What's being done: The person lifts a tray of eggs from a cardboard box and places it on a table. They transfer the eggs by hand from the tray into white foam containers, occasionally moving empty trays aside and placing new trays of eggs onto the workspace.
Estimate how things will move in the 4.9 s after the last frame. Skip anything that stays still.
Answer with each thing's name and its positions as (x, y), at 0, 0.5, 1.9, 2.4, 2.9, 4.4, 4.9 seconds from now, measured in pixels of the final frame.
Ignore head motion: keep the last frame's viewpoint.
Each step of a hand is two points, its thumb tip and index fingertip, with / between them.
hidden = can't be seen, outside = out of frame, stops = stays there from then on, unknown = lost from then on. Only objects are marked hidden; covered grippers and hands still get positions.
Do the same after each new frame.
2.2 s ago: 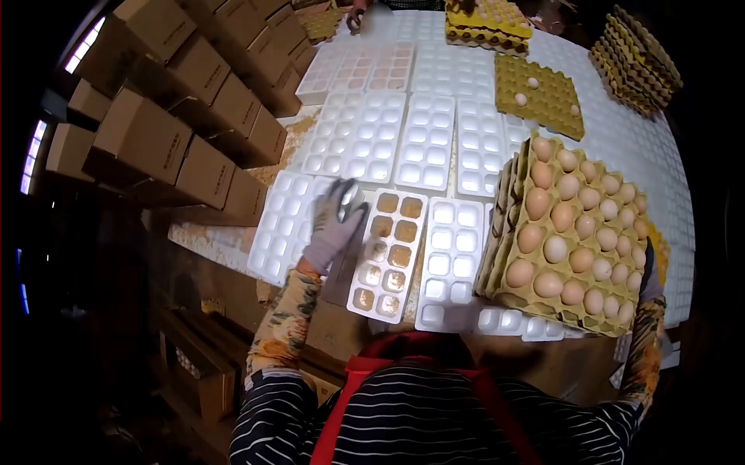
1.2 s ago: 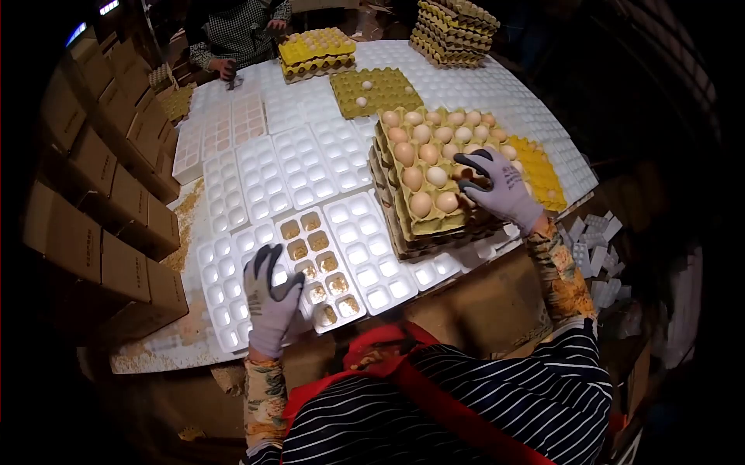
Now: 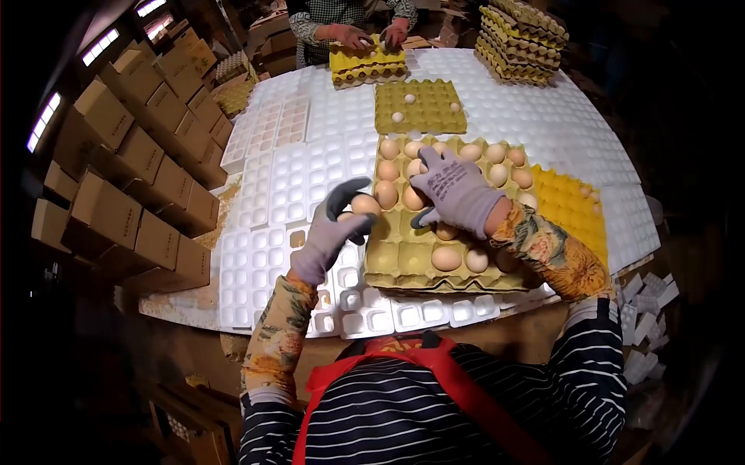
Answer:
handful of eggs: (424, 202) (402, 190) hidden hidden hidden hidden hidden
handful of eggs: hidden hidden hidden (382, 161) (355, 136) (278, 270) (258, 294)
handful of eggs: hidden hidden hidden (437, 213) hidden (284, 274) hidden
left hand: (366, 221)/(367, 186) (350, 214)/(343, 189) (280, 243)/(279, 229) (382, 185)/(383, 146) (355, 125)/(368, 122) (280, 278)/(276, 262) (261, 285)/(267, 277)
right hand: (424, 217)/(426, 189) (398, 203)/(402, 181) (269, 232)/(264, 209) (435, 226)/(440, 203) (453, 264)/(459, 248) (285, 287)/(291, 267) (284, 283)/(285, 267)

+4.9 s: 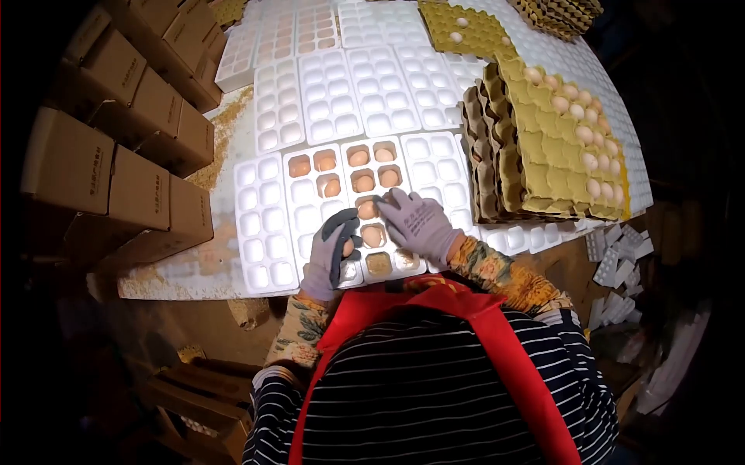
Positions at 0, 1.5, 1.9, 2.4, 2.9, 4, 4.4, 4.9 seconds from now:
handful of eggs: hidden (638, 153) (655, 136) (618, 132) (334, 283) hidden hidden hidden
handful of eggs: hidden (645, 167) (631, 138) (667, 155) (432, 266) hidden hidden hidden
handful of eggs: hidden hidden hidden hidden hidden hidden (618, 106) (598, 102)
left hand: (354, 230)/(357, 217) (646, 147)/(638, 138) (662, 136)/(655, 124) (622, 145)/(613, 117) (343, 287)/(330, 261) (378, 204)/(370, 182) (614, 112)/(617, 88) (597, 109)/(599, 94)
right hand: (390, 223)/(384, 199) (647, 172)/(644, 152) (635, 149)/(633, 131) (671, 158)/(657, 137) (429, 282)/(426, 252) (635, 146)/(646, 146) (642, 181)/(646, 180) (652, 192)/(652, 186)

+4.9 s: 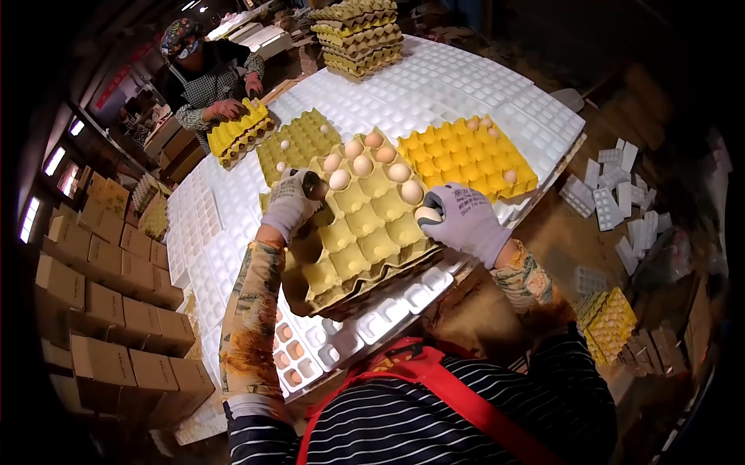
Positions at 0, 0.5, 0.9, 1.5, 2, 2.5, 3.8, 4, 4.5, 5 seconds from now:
handful of eggs: (317, 189) (272, 182) hidden hidden hidden (250, 405) hidden hidden hidden hidden
handful of eggs: (427, 215) (472, 218) (407, 203) (432, 198) (398, 190) (363, 293) hidden hidden hidden hidden
handful of eggs: hidden hidden hidden hidden hidden hidden hidden hidden (286, 189) (261, 160)
left hand: (318, 199)/(313, 181) (270, 167)/(279, 162) (342, 191)/(333, 174) (362, 175)/(357, 160) (362, 186)/(351, 175) (257, 408)/(249, 401) (224, 394)/(217, 391) (221, 387)/(211, 382) (288, 208)/(273, 174) (253, 163)/(257, 149)
right hand: (422, 221)/(435, 202) (457, 198)/(443, 184) (425, 217)/(413, 199) (426, 202)/(415, 178) (408, 208)/(397, 183) (361, 314)/(351, 262) (194, 370)/(188, 356) (204, 301)/(204, 277) (366, 157)/(373, 144) (398, 151)/(393, 140)

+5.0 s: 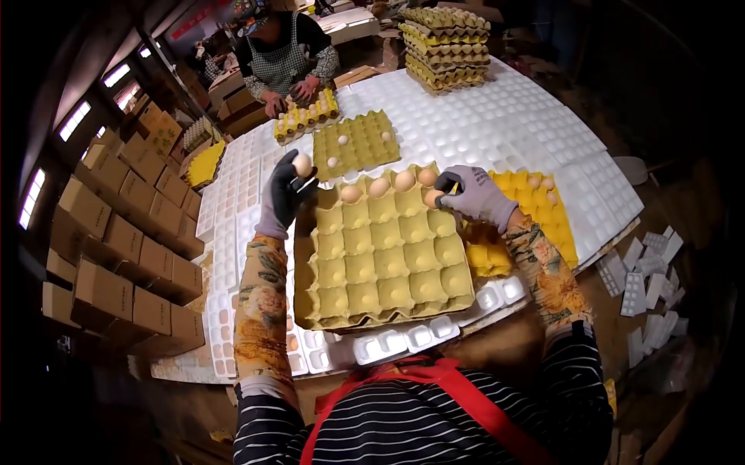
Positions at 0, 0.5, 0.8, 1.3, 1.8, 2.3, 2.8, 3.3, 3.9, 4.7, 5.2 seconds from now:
olive cardboard egg tray: (383, 245) (383, 245) (383, 245) (383, 245) (383, 245) (383, 245) (383, 245) (383, 245) (518, 155) (538, 215) (538, 215)
handful of eggs: (303, 165) (350, 188) (315, 169) (232, 278) (201, 331) (189, 327) (181, 324) hidden hidden hidden hidden
handful of eggs: (433, 198) (449, 164) (424, 168) (390, 193) (295, 218) hidden hidden hidden hidden hidden hidden
handful of eggs: hidden hidden hidden hidden hidden hidden hidden hidden hidden (344, 322) (314, 321)
left hand: (293, 167)/(301, 153) (346, 191)/(347, 171) (325, 162)/(329, 142) (369, 199)/(356, 188) (200, 334)/(197, 330) (197, 323)/(196, 317) (183, 319)/(179, 313) (216, 272)/(210, 262) (322, 301)/(319, 259) (347, 332)/(339, 309) (316, 337)/(309, 313)
right hand: (440, 203)/(440, 188) (458, 156)/(446, 160) (428, 177)/(418, 163) (400, 206)/(401, 183) (296, 234)/(294, 207) (210, 324)/(206, 316) (188, 304)/(183, 299) (212, 311)/(204, 273) (496, 227)/(478, 179) (401, 302)/(399, 287) (397, 315)/(397, 296)

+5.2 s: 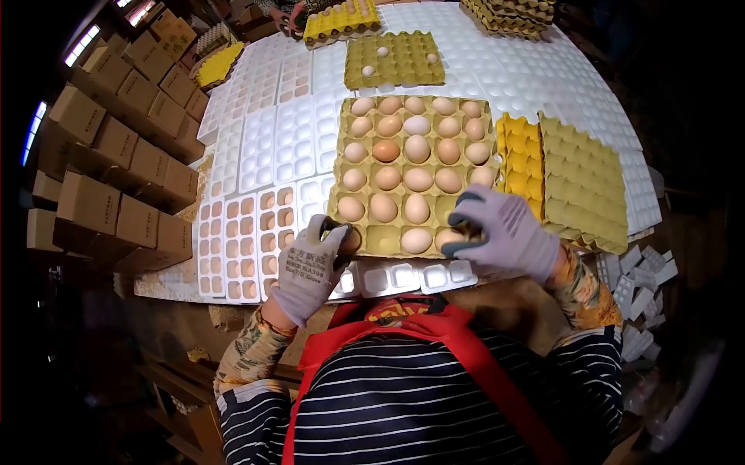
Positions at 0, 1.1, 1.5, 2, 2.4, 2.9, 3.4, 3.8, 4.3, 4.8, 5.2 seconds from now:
handful of eggs: (348, 239) (270, 189) (230, 175) (208, 168) hidden hidden hidden hidden hidden hidden hidden
handful of eggs: (452, 239) (386, 257) (345, 240) (221, 175) hidden hidden hidden hidden hidden hidden hidden
handful of eggs: hidden hidden hidden hidden hidden hidden (347, 171) (379, 204) (353, 164) (327, 166) (204, 161)
handful of eggs: hidden hidden hidden hidden hidden hidden (402, 161) (409, 193) (418, 236) (388, 208) (219, 159)
left hand: (345, 260)/(344, 229) (261, 193)/(269, 188) (215, 182)/(212, 174) (205, 158)/(209, 153) (224, 156)/(218, 144) (231, 141)/(227, 132) (344, 182)/(349, 155) (369, 189)/(362, 179) (358, 174)/(374, 147) (322, 179)/(323, 160) (208, 163)/(204, 160)
right hand: (461, 248)/(464, 224) (391, 271)/(390, 239) (349, 250)/(351, 222) (219, 182)/(223, 169) (232, 153)/(233, 143) (373, 148)/(389, 140) (410, 155)/(417, 143) (409, 216)/(413, 189) (424, 251)/(430, 230) (381, 231)/(384, 198) (214, 167)/(224, 155)

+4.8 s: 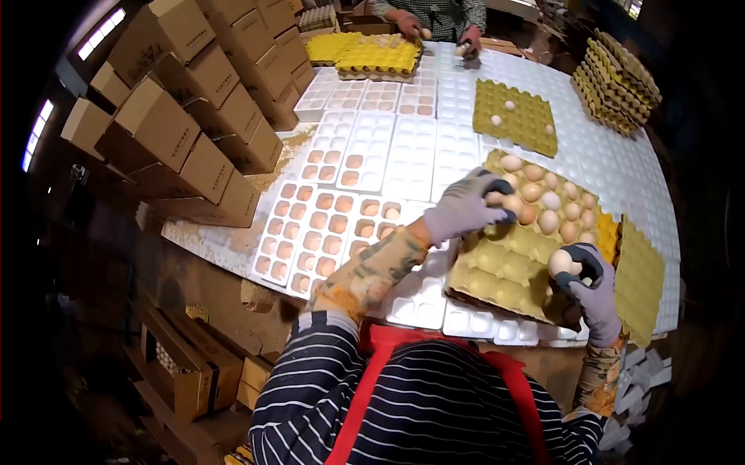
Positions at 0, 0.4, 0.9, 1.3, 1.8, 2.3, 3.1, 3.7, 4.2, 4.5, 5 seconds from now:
handful of eggs: (503, 202) (300, 128) hidden hidden hidden hidden hidden hidden hidden hidden hidden
handful of eggs: (565, 264) (343, 135) hidden hidden hidden hidden hidden hidden hidden hidden hidden
handful of eggs: hidden hidden hidden hidden hidden (517, 179) (536, 183) (517, 162) (477, 151) (345, 125) hidden
handful of eggs: hidden hidden hidden hidden hidden (625, 206) (568, 217) (621, 233) (548, 194) (382, 128) hidden
left hand: (495, 213)/(498, 195) (305, 132)/(299, 127) (312, 107)/(313, 103) (330, 90)/(330, 82) (396, 94)/(399, 78) (514, 179)/(516, 160) (540, 194)/(536, 176) (532, 170)/(533, 145) (475, 157)/(470, 145) (347, 128)/(343, 123) (348, 96)/(351, 96)
right hand: (555, 280)/(561, 254) (337, 142)/(347, 134) (318, 108)/(319, 102) (337, 91)/(337, 85) (552, 157)/(563, 165) (623, 189)/(617, 187) (567, 232)/(572, 207) (624, 230)/(618, 216) (544, 200)/(542, 186) (378, 134)/(391, 122) (358, 98)/(365, 95)

